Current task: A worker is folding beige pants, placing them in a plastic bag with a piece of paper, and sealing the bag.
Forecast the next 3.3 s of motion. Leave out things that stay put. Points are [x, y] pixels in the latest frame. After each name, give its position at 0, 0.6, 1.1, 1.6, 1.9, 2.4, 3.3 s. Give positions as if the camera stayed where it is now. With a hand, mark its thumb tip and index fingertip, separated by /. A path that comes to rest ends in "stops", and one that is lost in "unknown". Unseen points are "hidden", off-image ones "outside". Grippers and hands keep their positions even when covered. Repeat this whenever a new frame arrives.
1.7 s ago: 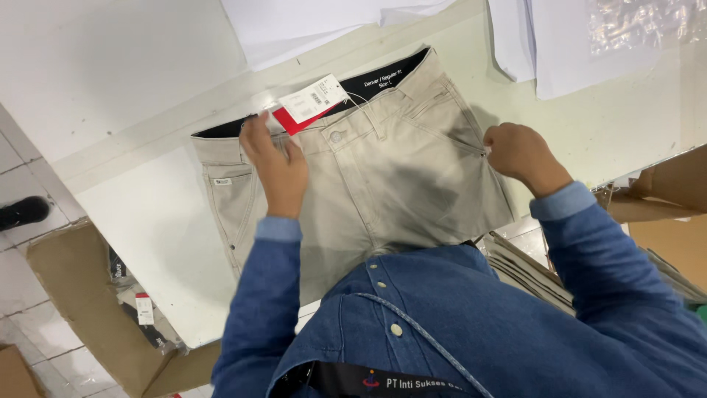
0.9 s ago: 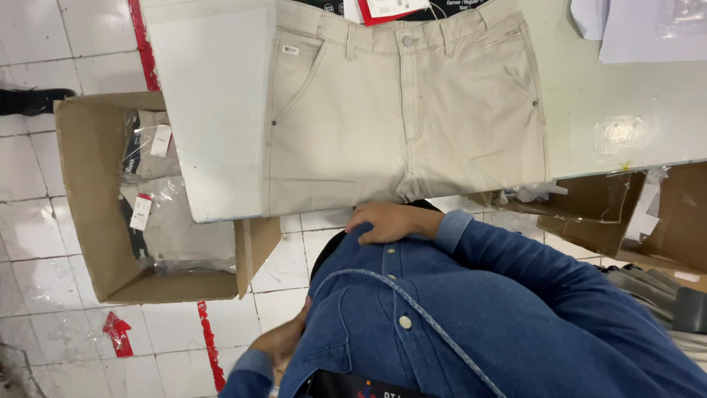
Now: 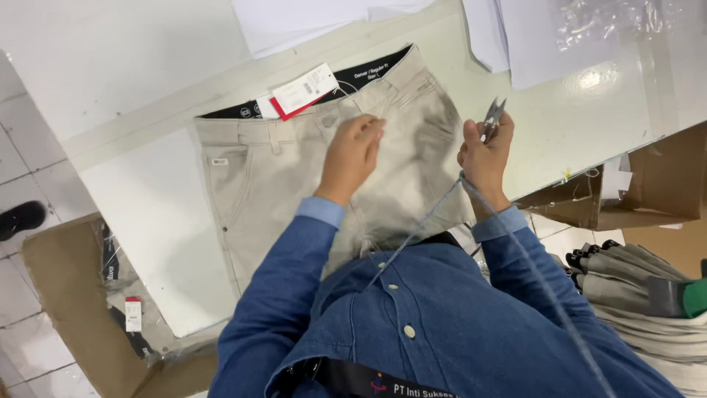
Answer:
beige pants: [337, 188] [351, 179] [351, 183] [348, 182] [348, 184] [337, 195] outside
metal thread snips: [492, 119] [399, 125] [408, 132] [379, 125] [380, 126] hidden hidden
left hand: [386, 146]/[392, 132] [364, 122]/[366, 123] [360, 116]/[364, 119] [361, 116]/[361, 122] [367, 113]/[365, 117] [160, 198]/[145, 189] [170, 305]/[149, 268]
right hand: [469, 127]/[480, 120] [397, 135]/[401, 123] [400, 137]/[404, 126] [375, 132]/[376, 123] [375, 130]/[378, 125] [295, 170]/[280, 145] outside

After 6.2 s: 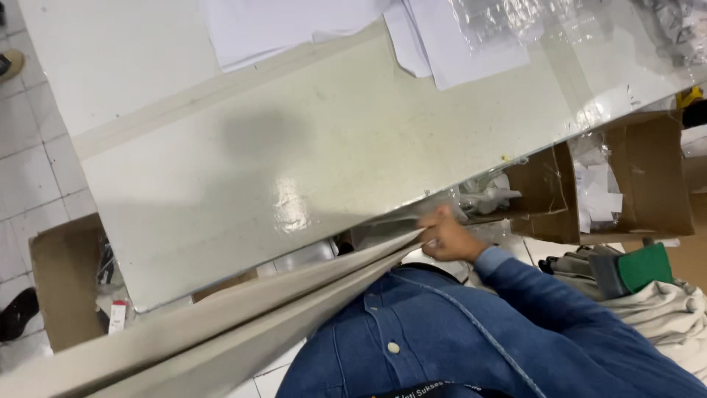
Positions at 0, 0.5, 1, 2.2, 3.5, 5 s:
beige pants: [221, 337] [291, 245] [347, 172] [331, 114] stops
long white paper sheet: [309, 17] [309, 17] [309, 17] outside [256, 200] [289, 188]

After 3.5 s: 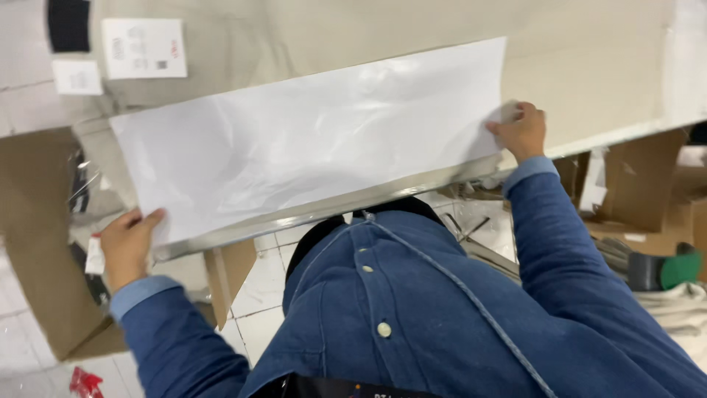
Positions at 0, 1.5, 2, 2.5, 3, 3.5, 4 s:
beige pants: [387, 39] [387, 39] [384, 64] [397, 119] [421, 125] [443, 130] [430, 127]
long white paper sheet: [320, 138] [347, 131] [378, 125] hidden hidden hidden hidden
left hand: [167, 214]/[157, 215] [247, 146]/[220, 126] [126, 5]/outside [142, 212]/[141, 194] [185, 201]/[167, 200] [302, 63]/[303, 49] [289, 65]/[284, 37]
right hand: [491, 129]/[517, 114] [447, 115]/[467, 88] outside [606, 103]/[615, 97] [697, 91]/outside [668, 116]/[674, 103] [652, 97]/[666, 103]

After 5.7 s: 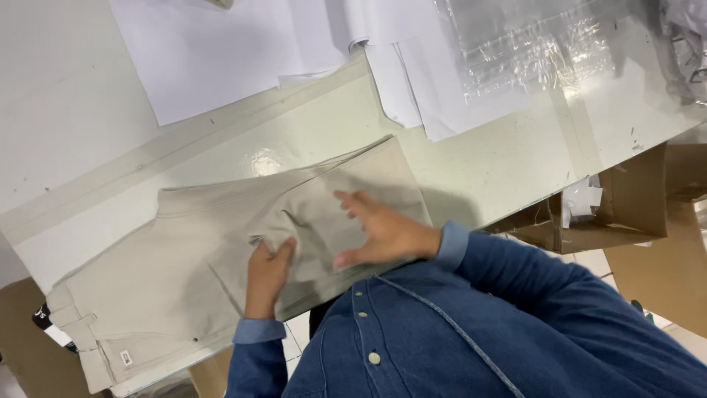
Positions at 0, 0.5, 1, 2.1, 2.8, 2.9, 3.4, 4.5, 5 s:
beige pants: [237, 254] [332, 234] [343, 225] [249, 251] [236, 257] stops
short white paper sheet: [425, 77] [425, 77] [425, 77] [439, 82] [438, 75] [429, 56] [431, 71] [383, 157] [187, 278]
left hand: [300, 244]/[286, 243] [342, 183]/[340, 168] [425, 219]/[420, 192] [278, 270]/[261, 266] [413, 151]/[409, 144] [438, 114]/[433, 114] [432, 105]/[419, 105] [352, 180]/[341, 150] [157, 351]/[156, 350]
right hand: [345, 254]/[342, 193] [594, 138]/[594, 127] [594, 127]/[607, 117] [426, 131]/[440, 122] [446, 120]/[445, 121] [442, 120]/[440, 114] [462, 136]/[451, 127] [390, 265]/[365, 268] [290, 288]/[271, 289]

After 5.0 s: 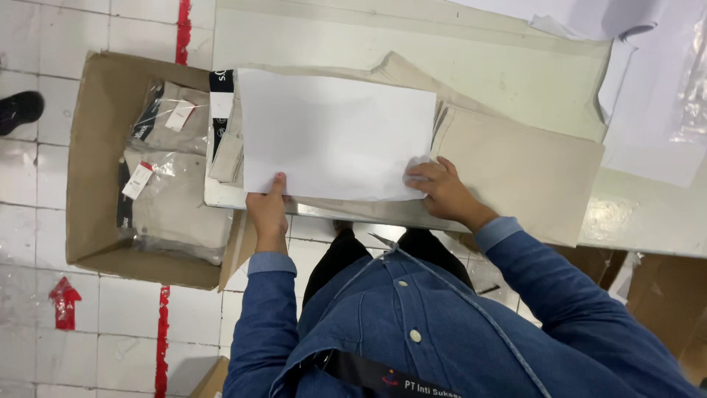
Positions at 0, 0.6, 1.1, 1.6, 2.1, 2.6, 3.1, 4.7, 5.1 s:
beige pants: [464, 160] [449, 154] [451, 157] [478, 151] [464, 151] [479, 176] [493, 181] [442, 150] [442, 150]
clear plastic bag: [687, 77] [687, 77] [687, 77] [687, 77] [687, 77] [687, 77] [687, 77] outside outside
left hand: [283, 177]/[274, 179] [443, 178]/[422, 163] [454, 173]/[441, 173] [288, 161]/[266, 141] [248, 173]/[240, 155] [553, 224]/[556, 227] [469, 99]/[461, 102] unknown
right hand: [427, 197]/[408, 188] [582, 160]/[579, 139] [590, 155]/[582, 153] [422, 168]/[419, 140] [400, 193]/[403, 168] [596, 215]/[585, 203] [604, 201]/[595, 197] outside outside

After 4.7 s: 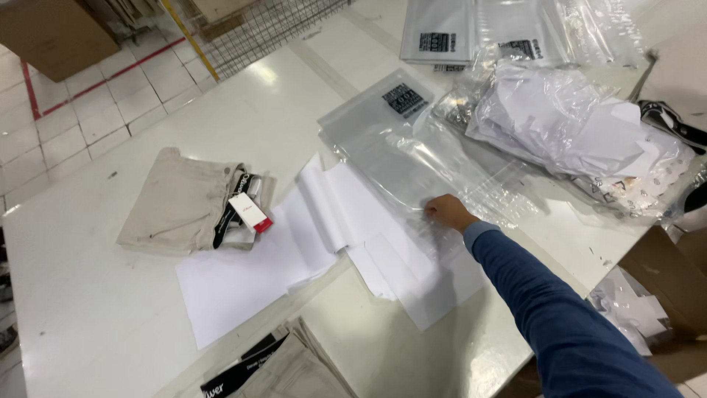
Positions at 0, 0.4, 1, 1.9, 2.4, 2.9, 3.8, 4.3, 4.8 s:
beige pants: [287, 370] [287, 370] [287, 370] [287, 370] [287, 370] [287, 370] [287, 370] outside outside
clear plastic bag: [414, 149] [414, 142] outside outside outside [143, 349] [218, 330] outside outside
right hand: [421, 219]/[422, 217] [430, 188]/[426, 185] outside [243, 375]/[168, 304] [153, 360]/[115, 363] [385, 226]/[345, 211] [341, 346]/[339, 348] outside outside

